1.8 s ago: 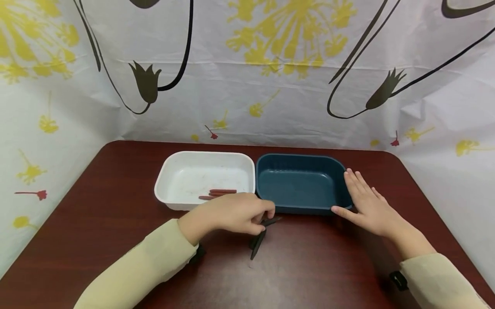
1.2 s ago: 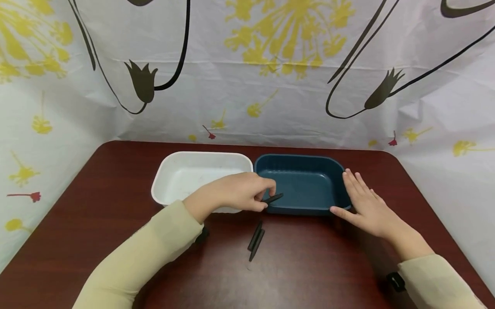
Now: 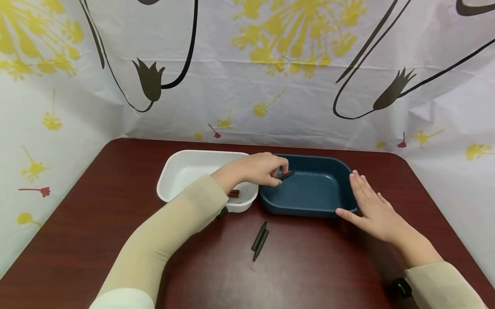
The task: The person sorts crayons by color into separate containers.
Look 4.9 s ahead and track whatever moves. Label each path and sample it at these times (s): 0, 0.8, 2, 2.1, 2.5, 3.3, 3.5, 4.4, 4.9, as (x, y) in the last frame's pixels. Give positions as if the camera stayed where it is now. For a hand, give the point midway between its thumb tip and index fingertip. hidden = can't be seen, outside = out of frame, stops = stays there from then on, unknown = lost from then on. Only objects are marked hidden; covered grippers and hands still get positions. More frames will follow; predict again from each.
black crayon: (285, 176) (277, 190) stops
left hand: (288, 180) (284, 177) (276, 190) (275, 191) (271, 197) (266, 216) (265, 221) (270, 237) (269, 237)

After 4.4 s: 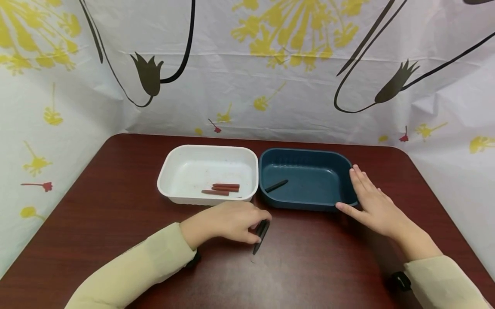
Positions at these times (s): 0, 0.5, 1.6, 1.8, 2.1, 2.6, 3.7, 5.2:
black crayon: (260, 230) (259, 229) (250, 228) (251, 227) (252, 227) (259, 223) (275, 199) (284, 168)
left hand: (271, 232) (269, 231) (257, 234) (257, 233) (259, 232) (267, 226) (283, 201) (294, 168)

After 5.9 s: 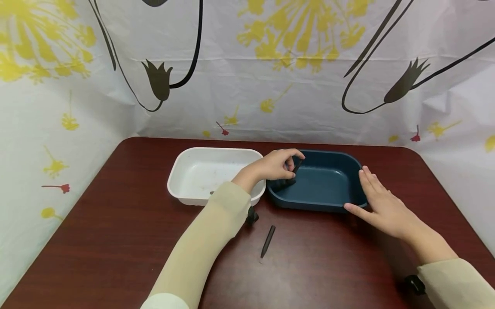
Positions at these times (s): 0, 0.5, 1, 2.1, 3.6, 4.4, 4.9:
black crayon: (296, 167) (298, 170) (308, 184) stops
left hand: (306, 167) (307, 171) (307, 171) (308, 178) (295, 190) (282, 198) (278, 214)

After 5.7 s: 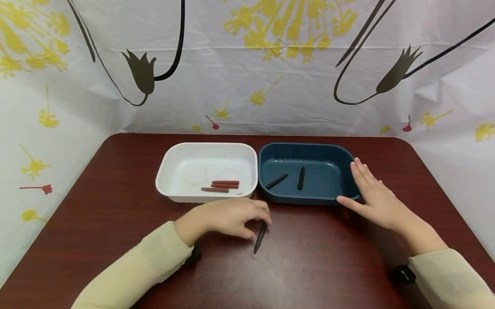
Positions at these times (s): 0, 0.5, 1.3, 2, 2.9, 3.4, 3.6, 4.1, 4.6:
black crayon: (261, 237) (260, 239) (258, 244) (265, 247) (274, 237) (281, 232) (284, 229) (285, 217) (286, 205)
left hand: (268, 233) (269, 234) (262, 240) (260, 243) (269, 236) (274, 231) (276, 228) (278, 217) (279, 207)

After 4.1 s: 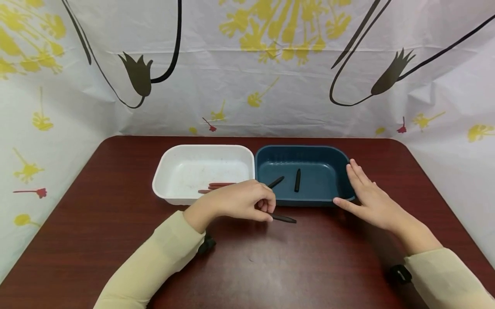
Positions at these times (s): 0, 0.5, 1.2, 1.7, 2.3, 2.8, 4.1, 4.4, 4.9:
black crayon: (282, 218) (282, 206) (284, 190) (287, 175) (287, 170) (293, 174) (288, 183) stops
left hand: (275, 218) (276, 208) (279, 193) (281, 181) (284, 175) (289, 177) (291, 180) (290, 180) (283, 191)

